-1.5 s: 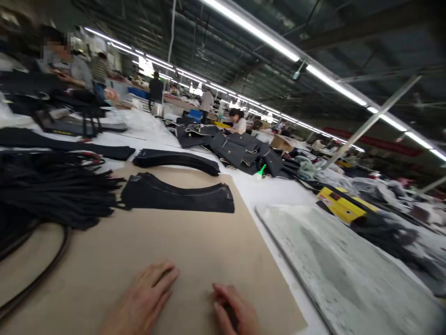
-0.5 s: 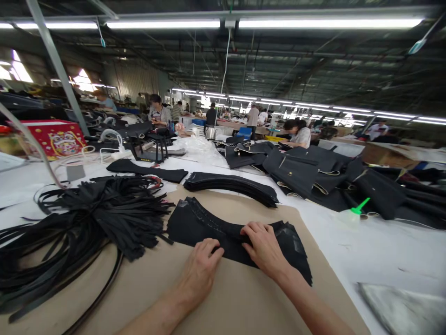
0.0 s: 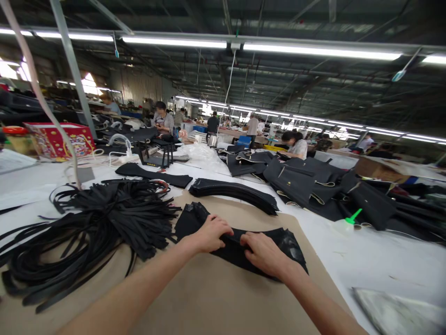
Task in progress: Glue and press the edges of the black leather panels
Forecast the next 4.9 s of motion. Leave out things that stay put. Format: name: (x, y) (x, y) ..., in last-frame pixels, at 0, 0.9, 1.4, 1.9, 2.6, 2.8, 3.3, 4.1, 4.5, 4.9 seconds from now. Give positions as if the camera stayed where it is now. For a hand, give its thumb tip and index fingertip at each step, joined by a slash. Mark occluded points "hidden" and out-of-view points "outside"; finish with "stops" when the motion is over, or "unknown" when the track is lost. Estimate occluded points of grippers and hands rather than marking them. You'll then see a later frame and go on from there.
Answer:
curved black leather panel: (236, 251) (243, 261) (208, 210) outside outside outside outside outside outside outside
left hand: (222, 244)/(231, 237) (239, 299)/(242, 282) (231, 288)/(238, 272) (170, 254)/(174, 237) outside outside outside outside outside outside/(185, 334)
right hand: (251, 250)/(243, 248) (242, 250)/(240, 249) (212, 203)/(214, 203) outside outside outside outside outside outside outside

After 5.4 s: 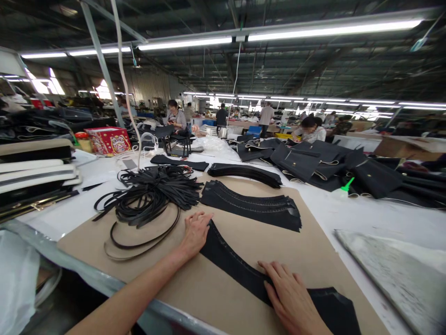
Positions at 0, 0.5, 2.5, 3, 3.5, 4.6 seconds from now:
curved black leather panel: (252, 280) (255, 282) (268, 254) (316, 198) (362, 143) (269, 192)
stack of curved black leather panels: (251, 207) (251, 207) (251, 207) (247, 212) (261, 266) (240, 281)
left hand: (207, 227)/(214, 218) (223, 246)/(232, 242) (223, 247)/(231, 242) (271, 203)/(265, 193) (301, 235)/(286, 220) (233, 187)/(232, 180)
right hand: (268, 282)/(258, 267) (272, 282)/(262, 275) (340, 276)/(327, 266) unknown

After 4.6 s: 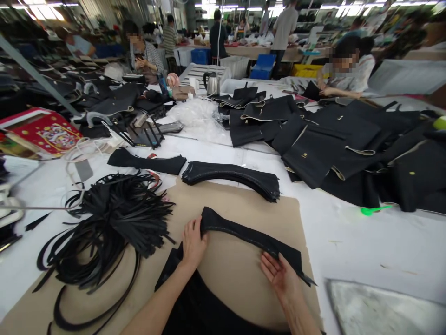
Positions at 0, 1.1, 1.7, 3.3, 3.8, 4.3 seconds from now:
curved black leather panel: (251, 237) (238, 226) stops
curved black leather panel: hidden hidden outside outside outside (269, 333)
left hand: (201, 233)/(202, 218) (216, 232)/(215, 224) outside unknown
right hand: (279, 253)/(275, 254) (277, 257)/(268, 241) outside outside unknown

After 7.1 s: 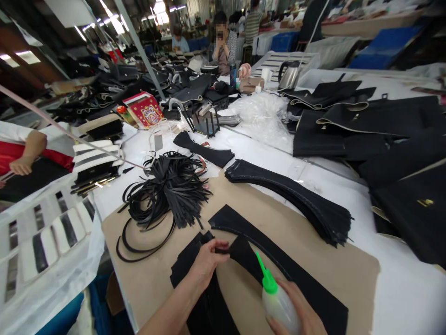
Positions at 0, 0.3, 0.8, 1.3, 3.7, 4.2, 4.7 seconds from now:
curved black leather panel: (251, 261) (238, 255) (223, 251) (221, 251) (212, 248) (212, 248) hidden
glue bottle with green nozzle: hidden (256, 286) (238, 275) (235, 274) hidden hidden hidden
left hand: (230, 256)/(228, 244) (220, 250)/(221, 241) (215, 246)/(219, 243) (213, 248)/(219, 243) unknown

